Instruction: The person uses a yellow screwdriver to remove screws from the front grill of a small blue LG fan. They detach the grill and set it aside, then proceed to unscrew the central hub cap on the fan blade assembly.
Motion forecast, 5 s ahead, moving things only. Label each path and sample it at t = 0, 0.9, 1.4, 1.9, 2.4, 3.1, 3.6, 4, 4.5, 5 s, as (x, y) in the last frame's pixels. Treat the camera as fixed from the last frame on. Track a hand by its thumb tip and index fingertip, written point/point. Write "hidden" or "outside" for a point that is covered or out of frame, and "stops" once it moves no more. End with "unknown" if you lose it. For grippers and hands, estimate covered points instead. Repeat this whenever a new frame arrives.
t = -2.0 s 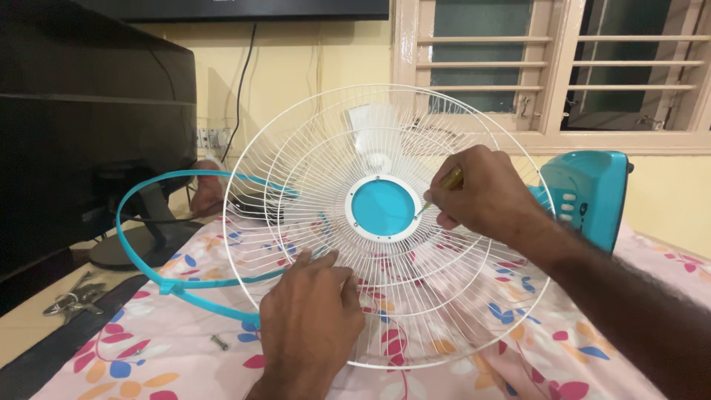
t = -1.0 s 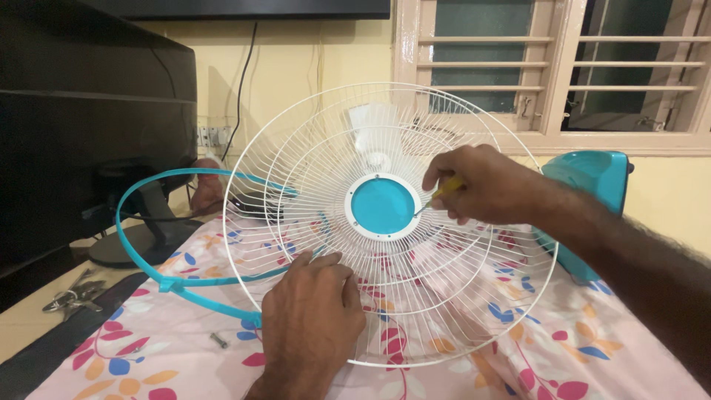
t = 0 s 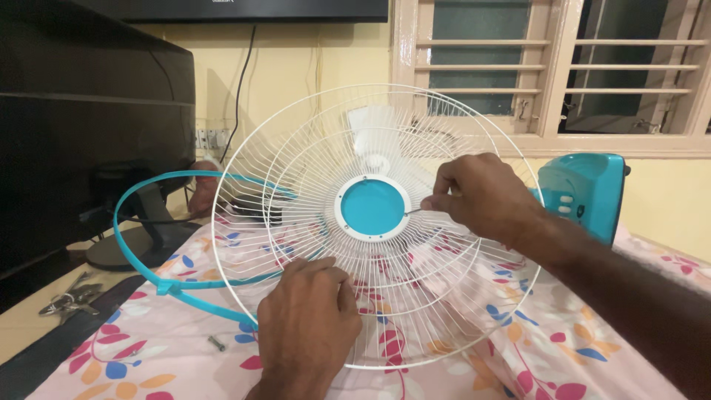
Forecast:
white wire fan grill with blue center cap: (372, 208) (400, 211) (400, 199) (384, 197) (384, 196) (383, 198) (383, 198) (396, 197) stops
yellow screwdriver: (435, 206) (449, 217) (466, 187) (463, 184) (450, 183) (440, 179) (451, 184) (412, 192) (403, 186) (413, 183)
left hand: (344, 290)/(342, 283) (433, 389)/(416, 323) (425, 371)/(424, 336) (431, 360)/(425, 334) (430, 362)/(420, 331) (429, 366)/(419, 333) (429, 363)/(424, 344) (443, 366)/(443, 345) (451, 358)/(441, 337) (451, 361)/(442, 339)
right hand: (426, 206)/(446, 204) (442, 221)/(445, 213) (474, 196)/(468, 184) (465, 184)/(466, 184) (448, 184)/(452, 181) (419, 185)/(431, 179) (439, 192)/(436, 187) (417, 199)/(426, 178) (408, 191)/(415, 170) (415, 180)/(425, 146)

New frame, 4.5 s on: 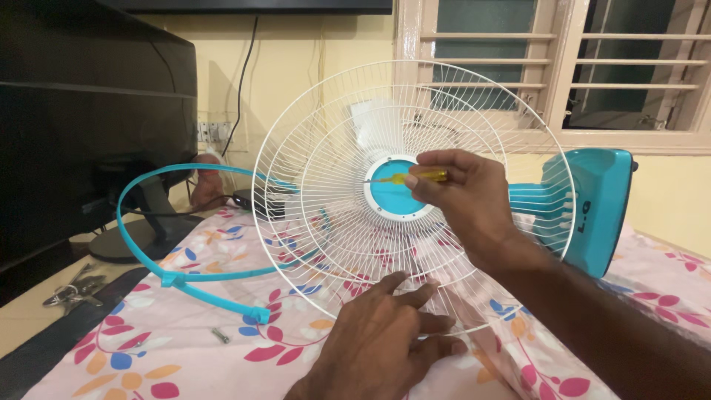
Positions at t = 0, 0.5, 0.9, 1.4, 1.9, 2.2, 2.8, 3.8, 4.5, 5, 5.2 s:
yellow screwdriver: (407, 178) (417, 175) (410, 185) (409, 185) (407, 187) (401, 187) (398, 186) (389, 178) (386, 182) (384, 180) (379, 179)
left hand: (453, 350)/(443, 329) (454, 352)/(444, 331) (452, 352)/(444, 328) (450, 352)/(441, 331) (451, 353)/(441, 331) (453, 352)/(441, 330) (450, 351)/(441, 331) (434, 349)/(446, 331) stops
right hand: (411, 183)/(419, 162) (419, 172)/(429, 137) (411, 184)/(412, 159) (409, 185)/(410, 163) (409, 189)/(403, 162) (399, 191)/(390, 158) (391, 188)/(404, 162) (384, 173)/(378, 134) (380, 180)/(377, 157) (382, 180)/(355, 146) (377, 183)/(368, 162)

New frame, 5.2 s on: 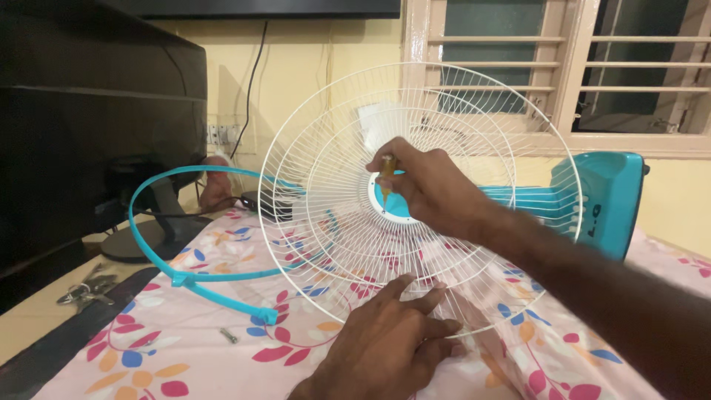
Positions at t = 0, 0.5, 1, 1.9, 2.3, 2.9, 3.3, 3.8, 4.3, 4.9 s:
right hand: (384, 185)/(376, 164) (392, 175)/(385, 148) (402, 168)/(398, 146) (391, 176)/(381, 161) (401, 174)/(412, 159) (399, 173)/(386, 147) (397, 170)/(397, 136) (389, 176)/(387, 155) (383, 176)/(376, 152) (394, 170)/(387, 146)

